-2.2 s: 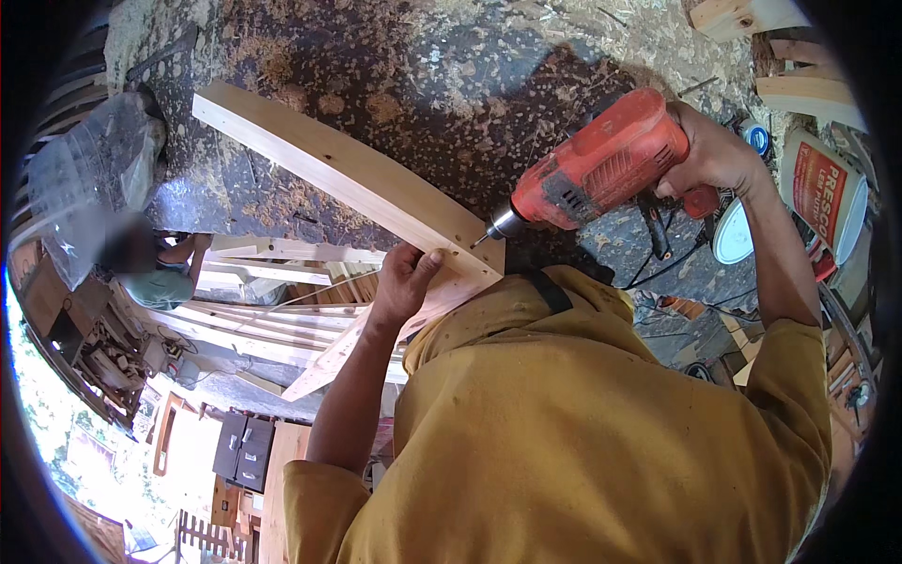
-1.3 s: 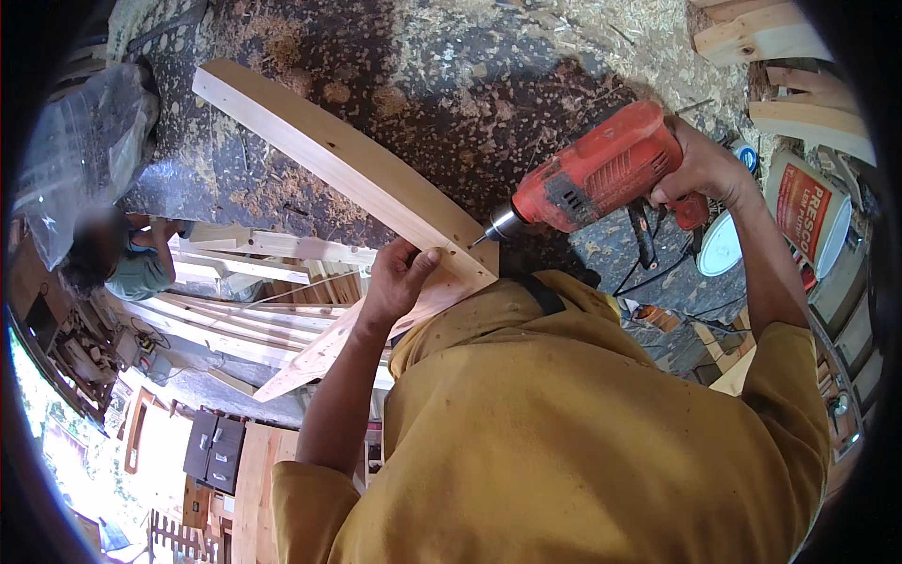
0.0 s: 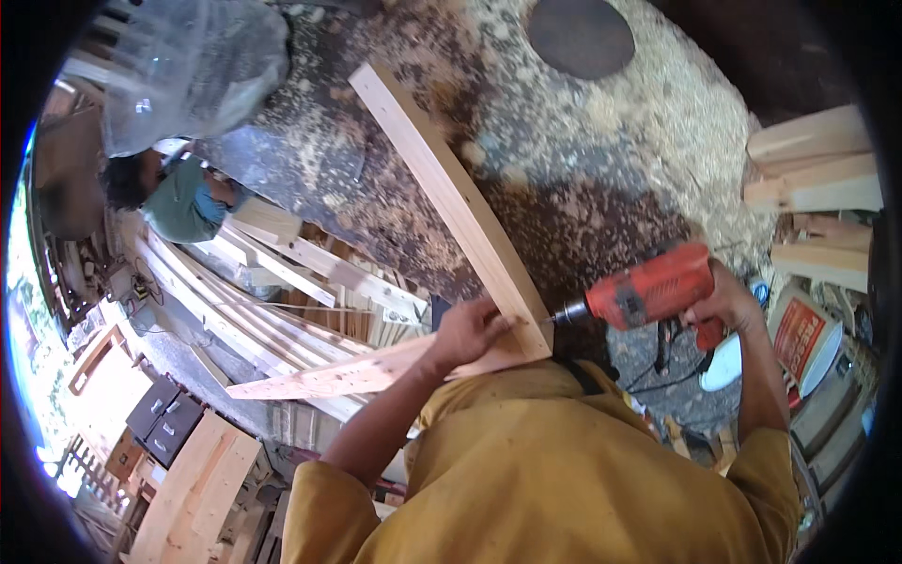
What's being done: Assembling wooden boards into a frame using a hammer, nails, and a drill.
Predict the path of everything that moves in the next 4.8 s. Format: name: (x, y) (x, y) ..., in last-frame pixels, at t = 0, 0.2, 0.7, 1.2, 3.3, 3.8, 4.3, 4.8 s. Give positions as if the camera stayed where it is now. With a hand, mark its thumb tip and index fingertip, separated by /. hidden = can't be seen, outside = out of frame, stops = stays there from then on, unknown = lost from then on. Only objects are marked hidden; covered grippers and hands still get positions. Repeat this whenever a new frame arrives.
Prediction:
wooden frame of joined boards: (493, 282) (498, 278) (487, 268) (486, 263) hidden (461, 314) (511, 289) (495, 272)
red electric drill: (648, 289) (649, 289) (646, 287) (645, 285) (589, 372) (578, 366) hidden hidden
claw hammer: (662, 347) (662, 347) (662, 347) (662, 347) (662, 347) (662, 347) (665, 298) (701, 282)
left hand: (515, 320)/(509, 310) (514, 319)/(512, 302) (509, 315)/(506, 307) (508, 313)/(507, 306) (369, 401)/(365, 393) (484, 413)/(483, 402) (550, 332)/(561, 323) (649, 251)/(651, 237)
right hand: (692, 319)/(675, 263) (685, 311)/(670, 256) (687, 314)/(670, 265) (684, 310)/(670, 274) (578, 379)/(577, 372) (540, 384)/(539, 388) (651, 329)/(666, 323) (674, 309)/(667, 322)

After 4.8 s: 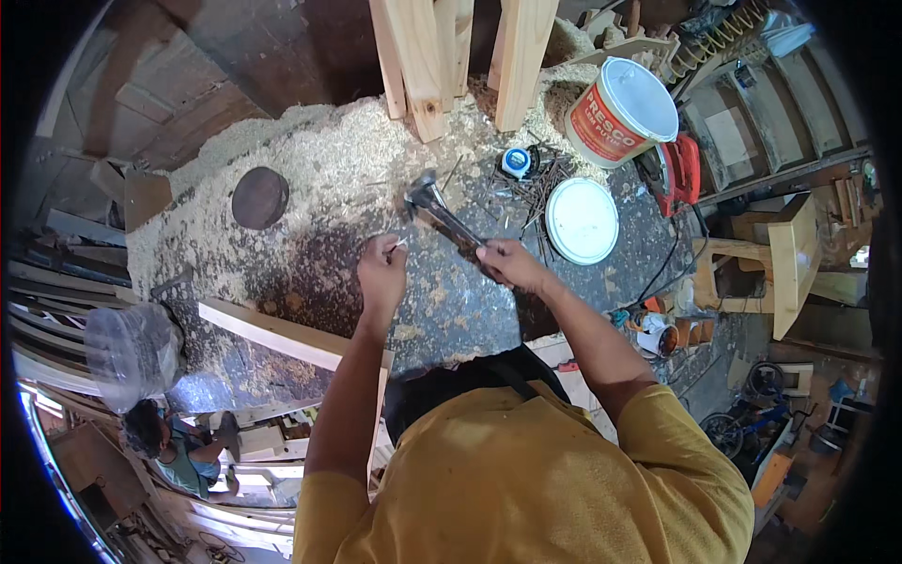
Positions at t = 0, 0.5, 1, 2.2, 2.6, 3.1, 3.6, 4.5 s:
wooden frame of joined boards: (321, 350) (321, 350) (321, 350) (321, 350) (321, 350) (321, 350) (321, 350) (339, 362)
claw hammer: (451, 221) (578, 223) (452, 225) (203, 120) (240, 117) (203, 66) (282, 114) (368, 276)
thin metal nail: (400, 243) hidden hidden (272, 223) (271, 222) (270, 220) (274, 222) (377, 338)
left hand: (404, 250)/(398, 241) (436, 196)/(427, 192) (396, 265)/(399, 258) (271, 241)/(276, 236) (271, 240)/(278, 238) (274, 237)/(280, 237) (276, 239)/(283, 239) (348, 380)/(346, 379)
right hand: (479, 256)/(493, 268) (567, 283)/(572, 287) (465, 270)/(467, 264) (235, 142)/(249, 152) (267, 142)/(279, 149) (230, 71)/(236, 102) (279, 174)/(292, 169) (380, 317)/(391, 318)

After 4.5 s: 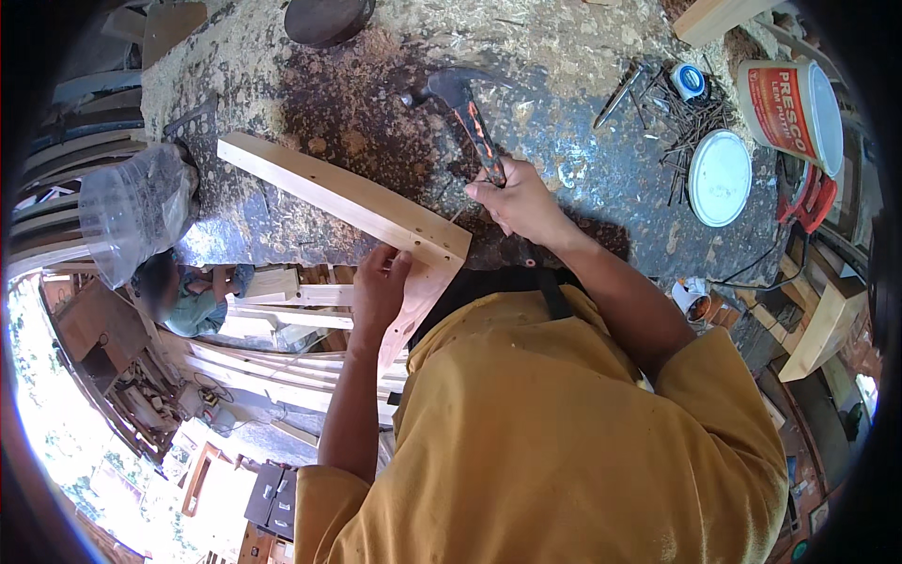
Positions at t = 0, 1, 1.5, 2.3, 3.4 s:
claw hammer: (476, 134) (492, 152) (670, 130) (659, 201) (650, 83)
thin metal nail: (459, 214) (437, 228) (437, 228) (437, 228) hidden
left hand: (401, 252)/(396, 248) (413, 241)/(422, 255) (413, 239)/(426, 253) (416, 234)/(425, 246) (409, 252)/(419, 257)
right hand: (470, 189)/(481, 192) (512, 181)/(509, 188) (623, 174)/(624, 186) (674, 167)/(661, 175) (621, 107)/(634, 118)

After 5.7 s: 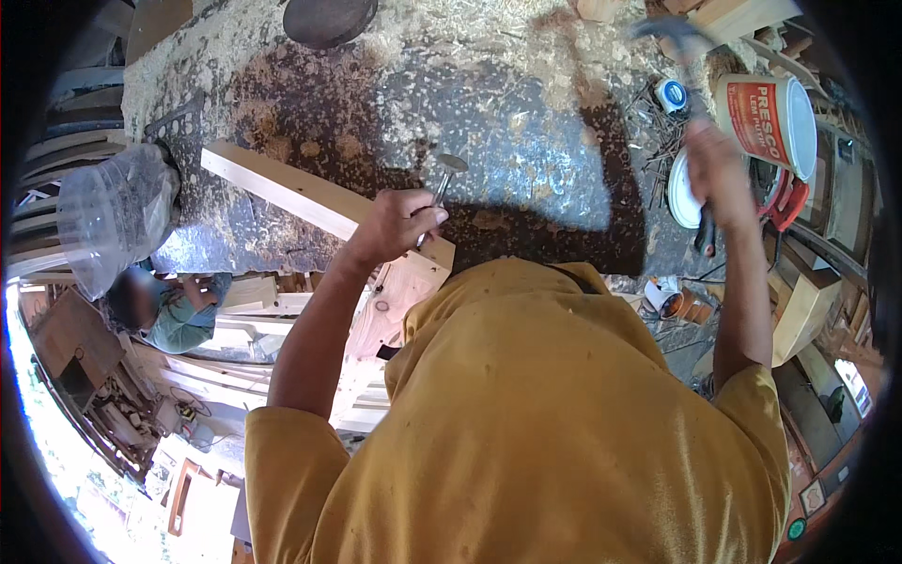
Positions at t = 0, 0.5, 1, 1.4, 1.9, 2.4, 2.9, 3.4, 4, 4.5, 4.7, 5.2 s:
wooden frame of joined boards: (345, 219) (345, 219) (345, 219) (345, 219) (345, 219) (360, 349) (407, 437) outside outside (565, 525) (574, 503) (577, 521)
claw hammer: (696, 106) (814, 145) (752, 122) (647, 126) (564, 149) (591, 127) (608, 311) hidden hidden hidden hidden hidden
metal nail punch: (440, 195) (444, 193) (428, 194) (425, 219) (566, 183) hidden hidden hidden hidden hidden hidden hidden
left hand: (441, 213)/(433, 225) (442, 213)/(436, 225) (432, 217)/(426, 227) (438, 209)/(439, 215) (559, 217)/(544, 207) (400, 293)/(404, 276) (463, 435)/(453, 412) (537, 558)/(507, 558) outside (609, 503)/(584, 503) (618, 478)/(595, 476) (619, 505)/(605, 498)
right hand: (695, 125)/(692, 151) (828, 134)/(814, 137) (737, 133)/(739, 154) (643, 142)/(650, 163) (548, 158)/(539, 170) (585, 114)/(589, 98) (417, 349)/(389, 326) outside outside (565, 483)/(549, 484) (590, 464)/(570, 483) (635, 484)/(619, 495)

